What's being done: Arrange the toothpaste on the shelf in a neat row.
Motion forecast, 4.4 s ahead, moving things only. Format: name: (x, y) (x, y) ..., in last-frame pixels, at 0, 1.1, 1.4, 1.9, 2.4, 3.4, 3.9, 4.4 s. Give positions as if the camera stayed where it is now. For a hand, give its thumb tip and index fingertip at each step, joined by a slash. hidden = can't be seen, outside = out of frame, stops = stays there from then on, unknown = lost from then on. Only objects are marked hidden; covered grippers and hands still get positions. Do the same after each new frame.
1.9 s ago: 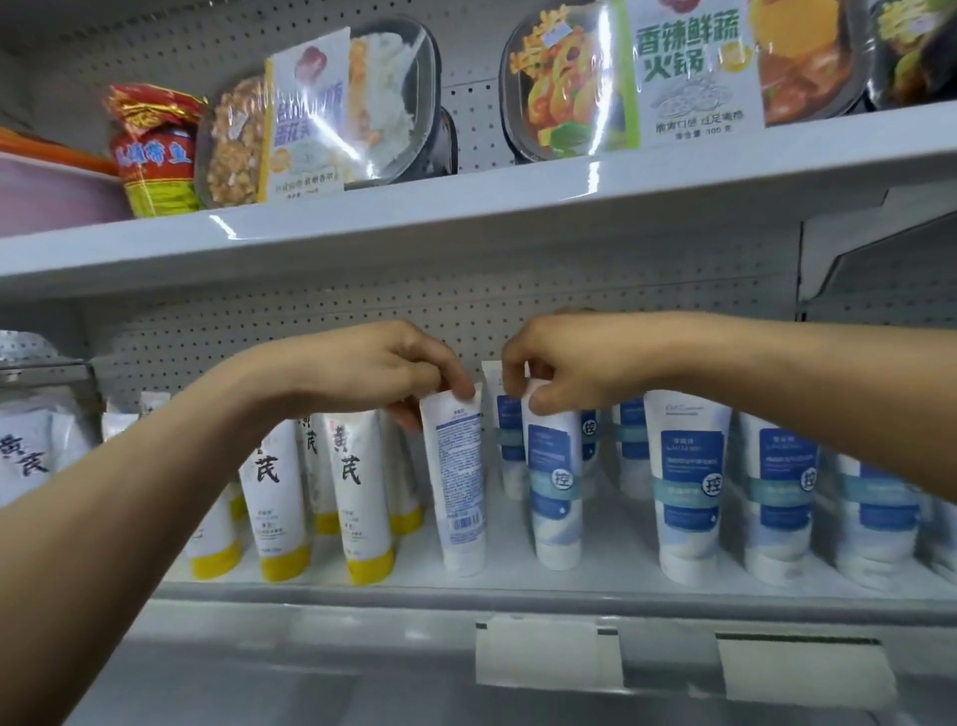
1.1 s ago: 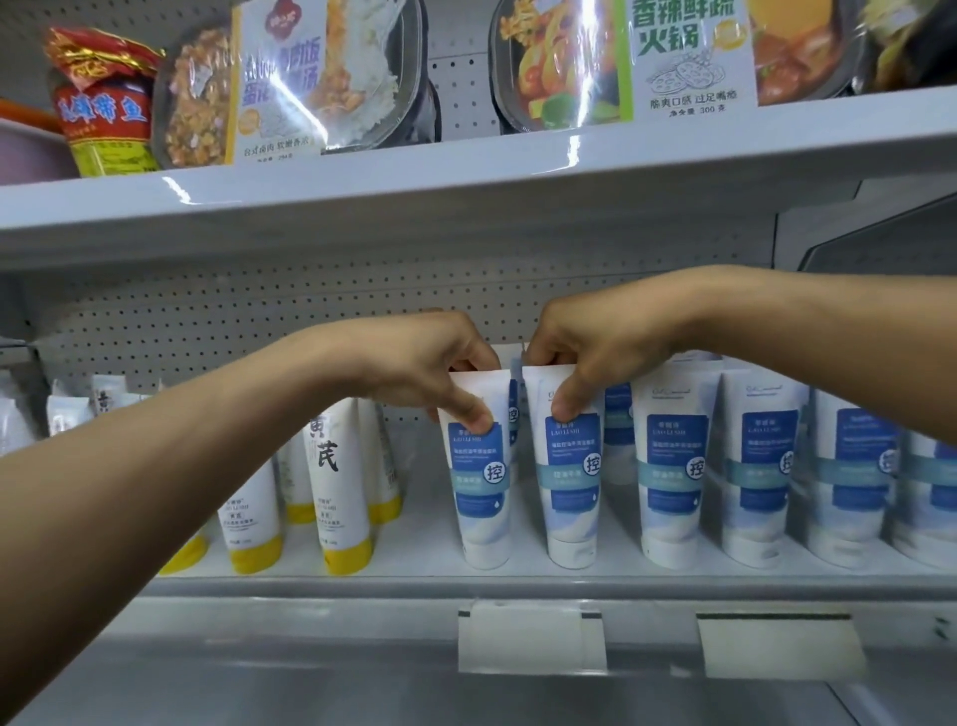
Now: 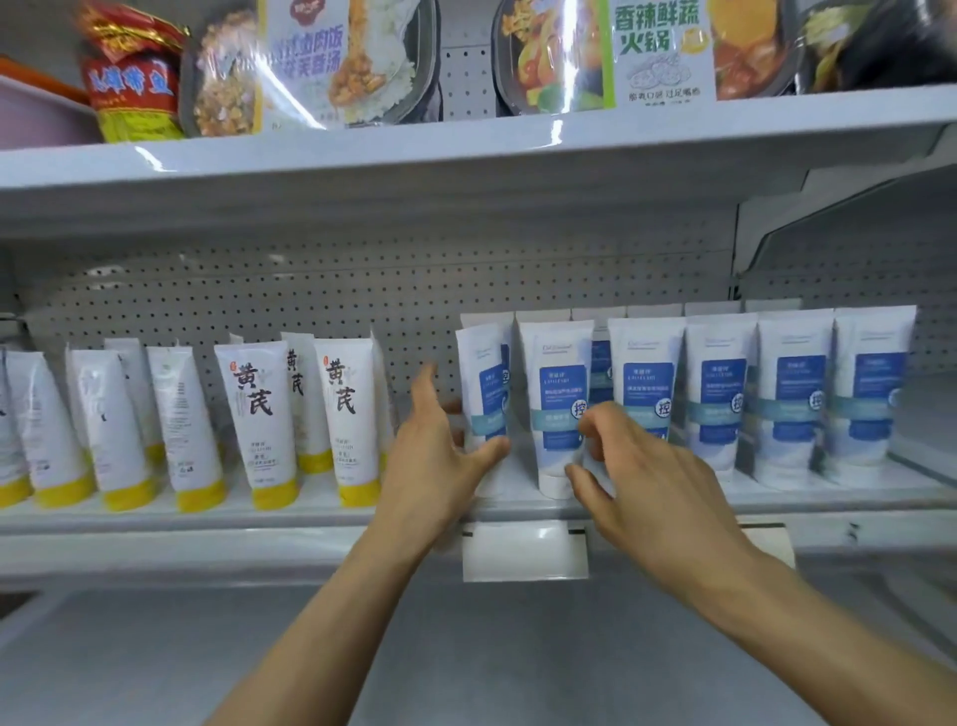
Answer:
white tube with yellow cap: (383, 401) (383, 401) (383, 401) (383, 401) (383, 401) (383, 401) (383, 401) (350, 334)
white tube with yellow cap: (307, 401) (307, 401) (307, 401) (307, 401) (307, 401) (307, 401) (307, 401) (332, 356)
left hand: (514, 441)/(439, 354) (521, 470)/(497, 425) (525, 468)/(475, 403) (621, 488)/(588, 437) (662, 496)/(594, 436) (600, 498)/(568, 461) (286, 318)/(313, 311) (286, 361)/(321, 346)
right hand: (570, 455)/(582, 423) (540, 446)/(593, 399) (549, 452)/(597, 409) (694, 485)/(681, 471) (633, 506)/(614, 460) (663, 494)/(634, 471) (374, 289)/(375, 307) (350, 353)/(376, 344)

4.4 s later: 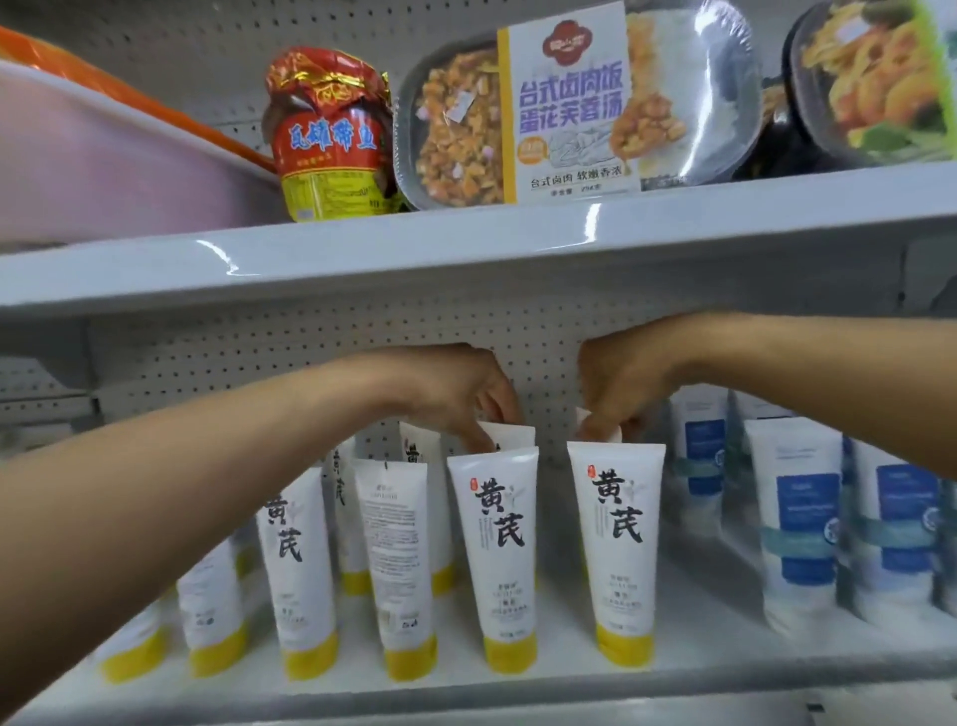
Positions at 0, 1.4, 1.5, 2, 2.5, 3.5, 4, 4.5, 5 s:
white tube with yellow cap: (425, 449) (425, 449) (425, 449) (425, 449) (425, 449) (425, 449) (396, 443) (413, 439) (414, 440)
white tube with yellow cap: (345, 494) (345, 494) (345, 494) (345, 494) (345, 494) (345, 494) (343, 456) (362, 449) (369, 453)
left hand: (496, 459)/(522, 434) (530, 448)/(528, 432) (527, 446)/(525, 430) (529, 444)/(529, 432) (529, 446)/(530, 433) (436, 394)/(457, 388) (353, 478)/(374, 462) (378, 453)/(385, 439) (382, 459)/(389, 443)
right hand: (577, 446)/(613, 435) (578, 446)/(572, 432) (578, 443)/(570, 429) (579, 444)/(568, 429) (579, 444)/(567, 428) (524, 398)/(518, 393) (400, 462)/(436, 446) (419, 447)/(424, 437) (418, 452)/(424, 440)

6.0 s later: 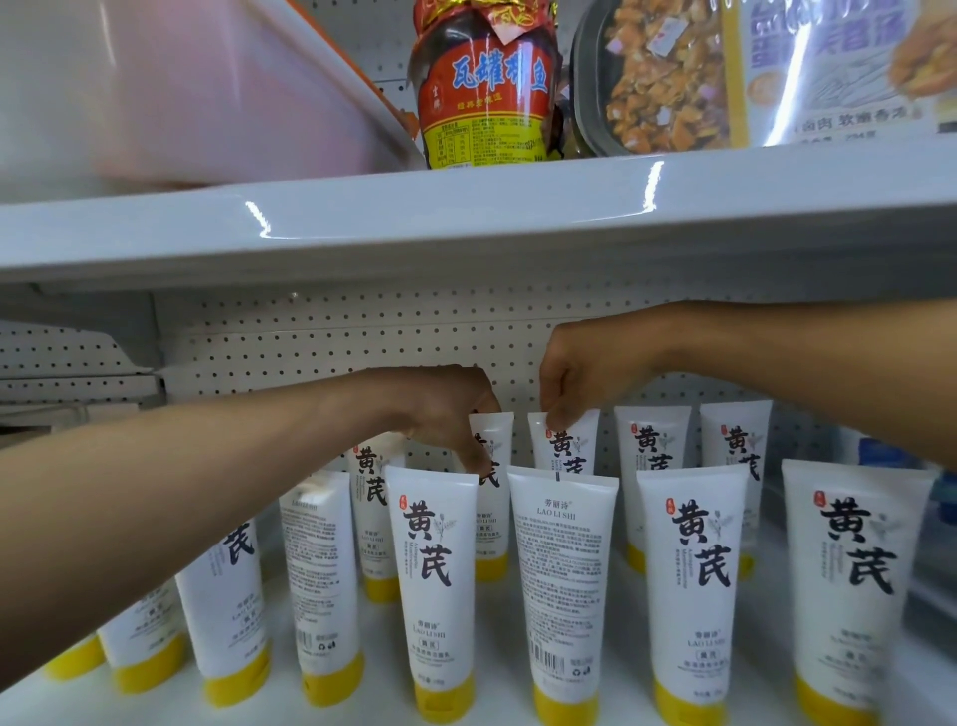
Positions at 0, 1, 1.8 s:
white tube with yellow cap: (374, 494) (374, 494) (371, 446)
left hand: (493, 469)/(496, 455) (303, 433)/(329, 399) (301, 482)/(316, 459)
right hand: (539, 427)/(541, 422) (384, 419)/(399, 415) (376, 462)/(387, 444)

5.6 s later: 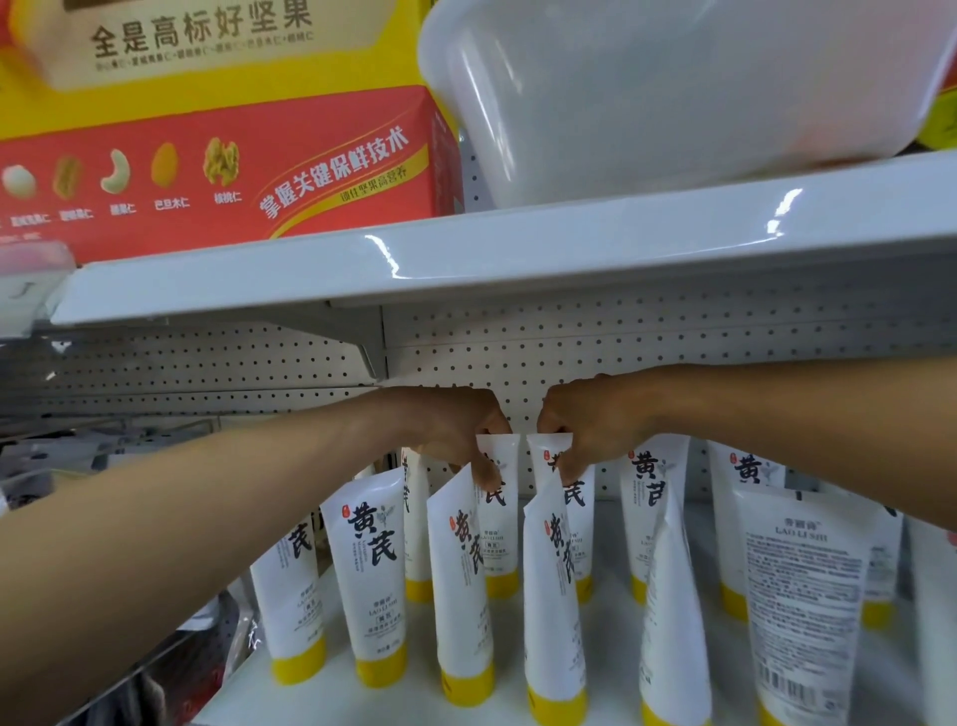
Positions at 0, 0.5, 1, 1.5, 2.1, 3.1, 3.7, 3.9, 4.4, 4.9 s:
white tube with yellow cap: (498, 494) (489, 465) stops
white tube with yellow cap: (416, 516) (416, 516) (416, 516) (409, 457) (412, 460) (402, 459) (404, 460) (414, 453) stops
white tube with yellow cap: hidden (362, 455) (362, 455) (349, 484) (339, 497) (322, 499) (294, 501) (464, 505) stops
left hand: (498, 496)/(503, 466) (424, 396)/(444, 391) (349, 403)/(375, 405) (355, 473)/(379, 441) (356, 479)/(364, 450) (340, 474)/(360, 456) (356, 466)/(367, 449) (347, 426)/(354, 410) (350, 468)/(362, 438) outside
right hand: (549, 481)/(559, 469) (527, 441)/(531, 435) (416, 418)/(434, 419) (390, 473)/(425, 449) (395, 468)/(423, 461) (386, 471)/(407, 465) (370, 452)/(379, 442) (368, 424)/(368, 400) (520, 438)/(494, 415) outside

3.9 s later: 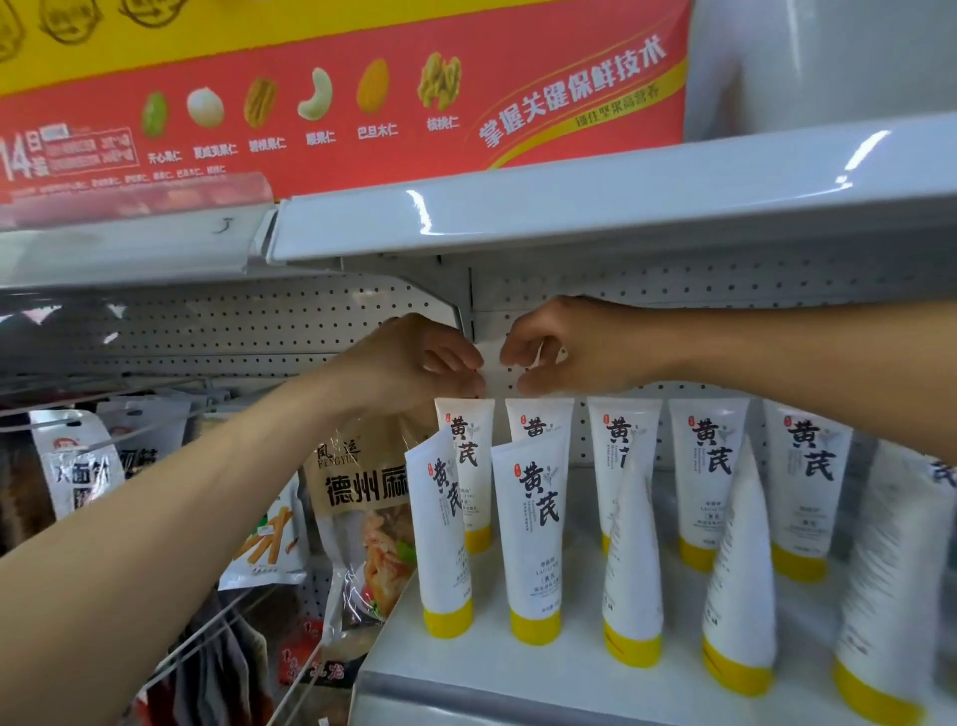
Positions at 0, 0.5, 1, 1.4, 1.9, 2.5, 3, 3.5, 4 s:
left hand: (483, 387)/(483, 371) (596, 422)/(593, 392) outside outside outside outside outside outside outside
right hand: (512, 385)/(501, 361) (823, 392)/(776, 367) unknown

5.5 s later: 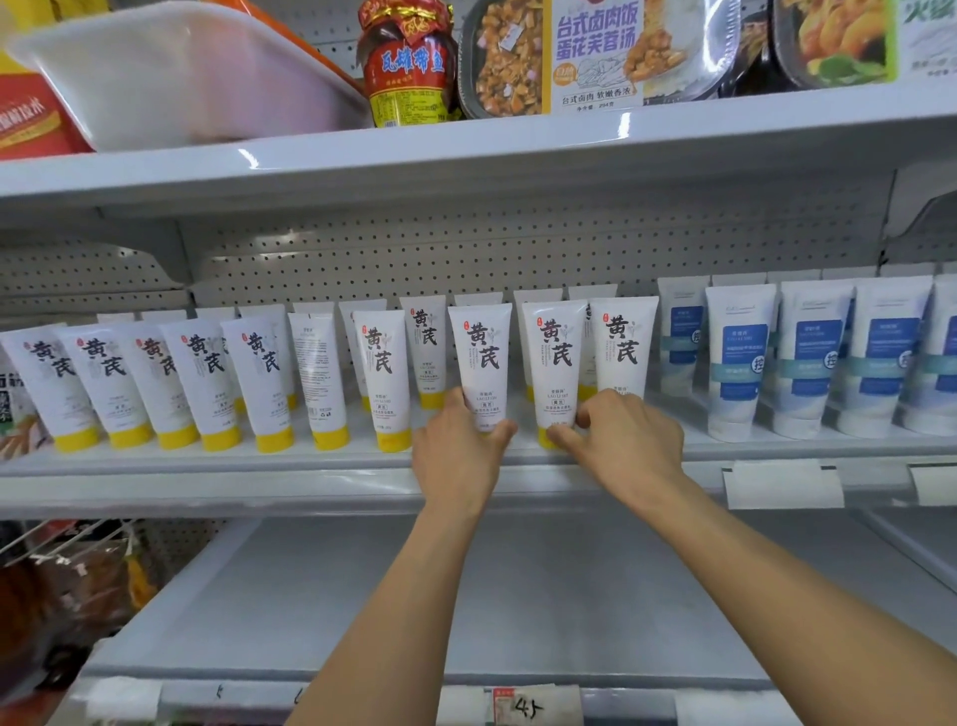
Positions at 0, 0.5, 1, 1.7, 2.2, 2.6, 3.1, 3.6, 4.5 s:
white tube with yellow cap: (384, 379) (384, 379) (386, 372) (399, 373) (408, 375) stops
white tube with yellow cap: (318, 379) (318, 379) (323, 371) (339, 375) stops
white tube with yellow cap: (205, 383) (205, 383) (205, 383) (205, 383) (205, 383) (205, 383) (206, 377) (238, 378) (236, 382)
left hand: (513, 418)/(472, 400) (383, 405)/(344, 388) (357, 406)/(300, 377) (364, 423)/(335, 383) (365, 422)/(334, 396) (369, 426)/(333, 390) (212, 409)/(170, 389) (224, 416)/(205, 378) (231, 420)/(210, 382)
right hand: (552, 421)/(575, 422) (433, 402)/(452, 404) (349, 407)/(418, 377) (370, 414)/(421, 393) (388, 416)/(429, 396) (384, 417)/(427, 397) (238, 415)/(263, 373) (241, 414)/(285, 388) (251, 418)/(296, 398)

